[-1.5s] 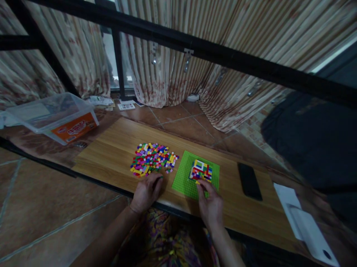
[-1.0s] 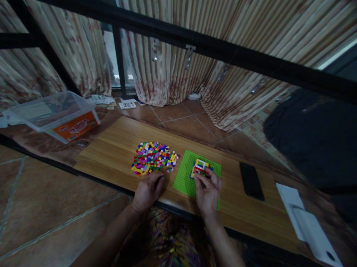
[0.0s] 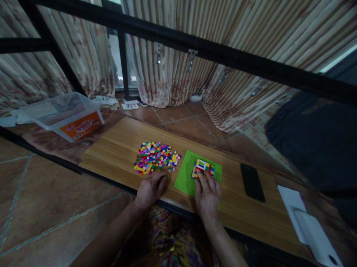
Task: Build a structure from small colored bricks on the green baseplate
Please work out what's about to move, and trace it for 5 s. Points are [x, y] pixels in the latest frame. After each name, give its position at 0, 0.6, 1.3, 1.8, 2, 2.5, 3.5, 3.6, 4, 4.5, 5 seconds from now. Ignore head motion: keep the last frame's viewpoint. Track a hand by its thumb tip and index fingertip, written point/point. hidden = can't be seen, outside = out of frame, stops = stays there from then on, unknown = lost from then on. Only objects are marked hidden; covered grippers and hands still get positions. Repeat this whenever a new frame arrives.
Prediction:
right hand: [199, 182]/[197, 173] [169, 180]/[166, 175] [192, 186]/[190, 183] [205, 182]/[203, 179] [203, 179]/[201, 177] [202, 177]/[201, 177] [193, 185]/[189, 182] [183, 186]/[179, 182] [167, 182]/[164, 178] [170, 183]/[165, 181] [170, 183]/[165, 181]

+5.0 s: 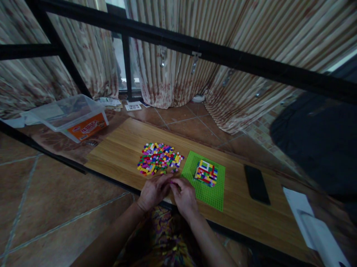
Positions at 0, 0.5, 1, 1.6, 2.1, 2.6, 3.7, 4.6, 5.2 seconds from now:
small pink brick: [171, 182] [200, 182] [204, 178] [204, 180] [206, 181] hidden hidden hidden hidden
left hand: [169, 185]/[173, 175] [169, 184]/[174, 178] [170, 183]/[172, 179] [170, 183]/[173, 179] [166, 181]/[171, 173] [164, 178]/[167, 172] [170, 182]/[174, 174] stops
right hand: [173, 184]/[168, 182] [202, 186]/[200, 183] [206, 180]/[205, 178] [206, 179]/[205, 179] [208, 190]/[205, 186] [180, 177]/[176, 173] [177, 180]/[173, 178] [188, 188]/[185, 187] [189, 190]/[186, 188]

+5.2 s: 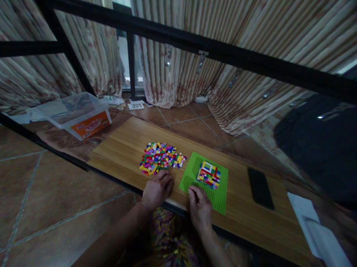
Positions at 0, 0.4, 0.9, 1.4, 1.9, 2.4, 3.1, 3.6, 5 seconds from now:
left hand: [172, 182]/[174, 180] [172, 181]/[174, 181] [172, 182]/[174, 180] [172, 182]/[173, 180] [172, 182]/[173, 180] [171, 181]/[174, 180] [170, 184]/[174, 180] [142, 192]/[148, 188] [146, 179]/[149, 179]
right hand: [191, 191]/[188, 189] [192, 191]/[188, 187] [191, 192]/[187, 188] [191, 191]/[187, 188] [189, 192]/[187, 191] [188, 192]/[186, 191] [177, 175]/[173, 173] [159, 169]/[155, 170] [163, 172]/[159, 171]

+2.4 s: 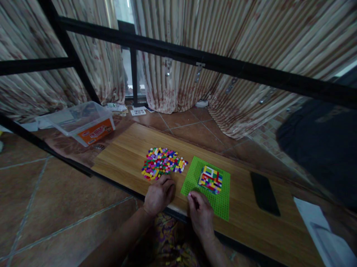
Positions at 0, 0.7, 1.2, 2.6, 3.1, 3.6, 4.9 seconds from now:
left hand: [173, 187]/[175, 185] [171, 189]/[176, 185] [143, 198]/[149, 193] [148, 184]/[151, 184] [150, 183]/[152, 184] [150, 185]/[153, 184] [155, 185]/[157, 184]
right hand: [190, 197]/[188, 196] [179, 180]/[175, 178] [161, 174]/[157, 175] [164, 177]/[160, 176] [156, 183]/[154, 183] [155, 184]/[153, 181] [160, 176]/[158, 174]

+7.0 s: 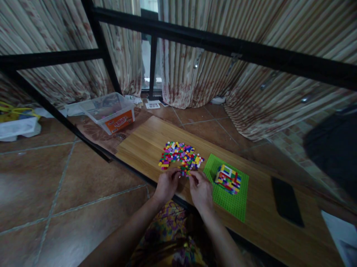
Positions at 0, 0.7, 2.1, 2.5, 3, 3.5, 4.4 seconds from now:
left hand: [179, 173]/[183, 172] [180, 176]/[184, 175] [181, 178]/[184, 173] [182, 179]/[186, 177] [178, 162]/[176, 157] [179, 167]/[181, 167] [174, 162]/[175, 151]
right hand: [191, 176]/[187, 173] [185, 176]/[181, 175] [185, 177]/[180, 174] [187, 177]/[183, 177] [189, 177]/[186, 177] [191, 169]/[187, 168] [184, 161]/[179, 160]

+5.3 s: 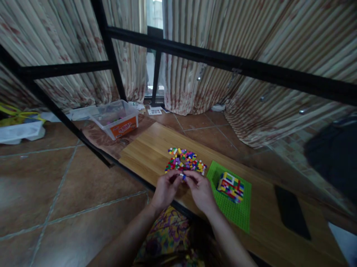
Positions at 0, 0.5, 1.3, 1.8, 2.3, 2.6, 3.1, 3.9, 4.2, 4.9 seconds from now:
long yellow brick: hidden hidden hidden hidden hidden hidden [199, 183] [199, 182] [205, 185] [204, 189]
left hand: [183, 177]/[185, 175] [182, 183]/[183, 182] [181, 182]/[183, 181] [179, 181]/[184, 179] [179, 181]/[182, 179] [179, 181]/[181, 178] [180, 183]/[182, 180] stops
right hand: [187, 178]/[182, 173] [190, 178]/[188, 174] [186, 179]/[181, 178] [181, 161]/[179, 160] [180, 158]/[178, 156] [196, 178]/[191, 174] [204, 190]/[200, 187] [204, 186]/[200, 184] [209, 190]/[206, 188] [207, 194]/[203, 190]

